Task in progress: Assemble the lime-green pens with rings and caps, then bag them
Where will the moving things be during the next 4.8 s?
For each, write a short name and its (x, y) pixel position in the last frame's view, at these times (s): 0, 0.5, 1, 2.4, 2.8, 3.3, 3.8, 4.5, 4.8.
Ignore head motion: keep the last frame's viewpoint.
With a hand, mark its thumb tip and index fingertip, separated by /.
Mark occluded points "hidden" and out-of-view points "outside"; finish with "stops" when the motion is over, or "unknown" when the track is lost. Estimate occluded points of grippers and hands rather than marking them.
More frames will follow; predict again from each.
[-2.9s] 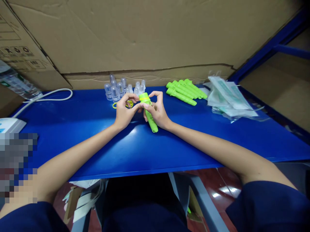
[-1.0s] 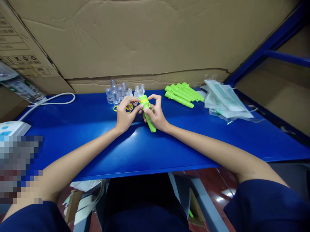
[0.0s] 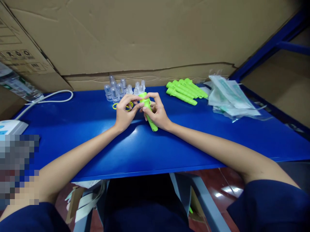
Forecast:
left hand: (146, 104)/(142, 101) (143, 101)/(139, 97) (141, 101)/(139, 97) (141, 100)/(140, 99) (142, 101)/(141, 99) (144, 103)/(142, 99) (145, 103)/(139, 102) (145, 105)/(144, 100) (138, 100)/(135, 92)

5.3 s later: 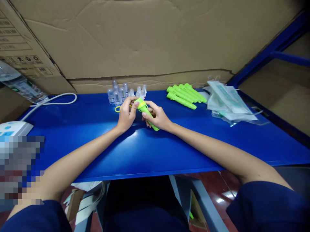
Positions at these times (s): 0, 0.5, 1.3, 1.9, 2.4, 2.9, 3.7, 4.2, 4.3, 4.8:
lime-green pen: (147, 114) (158, 94) (161, 96) (163, 97) stops
yellow ring: (142, 106) (152, 82) (158, 89) (161, 92) stops
lime-green pen: (182, 102) (182, 102) (182, 102) (182, 102) (181, 100) (157, 115) (147, 121) (153, 120) stops
yellow ring: hidden hidden hidden hidden (132, 98) (133, 99) (138, 102) stops
left hand: (138, 101)/(139, 101) (131, 98)/(136, 93) (128, 104)/(128, 106) (130, 106)/(130, 106) (133, 102)/(131, 103) (132, 97)/(131, 98) (139, 103)/(137, 103) (141, 106)/(138, 105) (140, 105)/(137, 104) (139, 103)/(137, 104)
right hand: (140, 116)/(139, 104) (154, 101)/(151, 92) (158, 102)/(156, 95) (159, 98)/(162, 93) (169, 99)/(176, 99) (146, 107)/(152, 107) (139, 114)/(146, 113) (142, 112)/(146, 114) stops

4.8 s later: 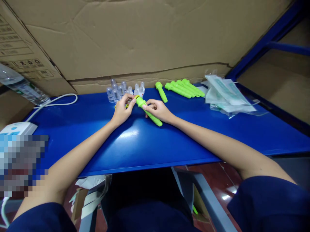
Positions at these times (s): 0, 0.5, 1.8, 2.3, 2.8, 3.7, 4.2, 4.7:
yellow ring: (137, 97) (137, 99) (139, 99) (141, 100) (143, 97) stops
left hand: (137, 99)/(136, 100) (139, 102)/(138, 100) (140, 102)/(138, 100) (139, 101)/(139, 102) (142, 100)/(141, 101) (141, 103)/(143, 98) (140, 103)/(143, 100) (142, 103)/(140, 97)
right hand: (141, 107)/(145, 109) (140, 107)/(145, 109) (139, 108)/(142, 100) (140, 107)/(145, 102) (140, 107)/(143, 98) unknown

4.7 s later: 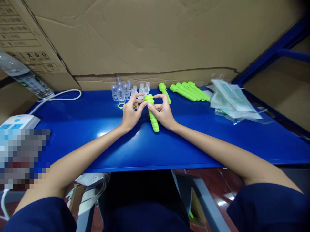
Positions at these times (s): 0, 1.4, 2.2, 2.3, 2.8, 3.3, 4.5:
left hand: (147, 102)/(146, 97) (148, 104)/(145, 99) (148, 104)/(144, 104) (147, 104)/(144, 105) (148, 105)/(147, 101) (148, 105)/(147, 101) (147, 107)/(145, 104)

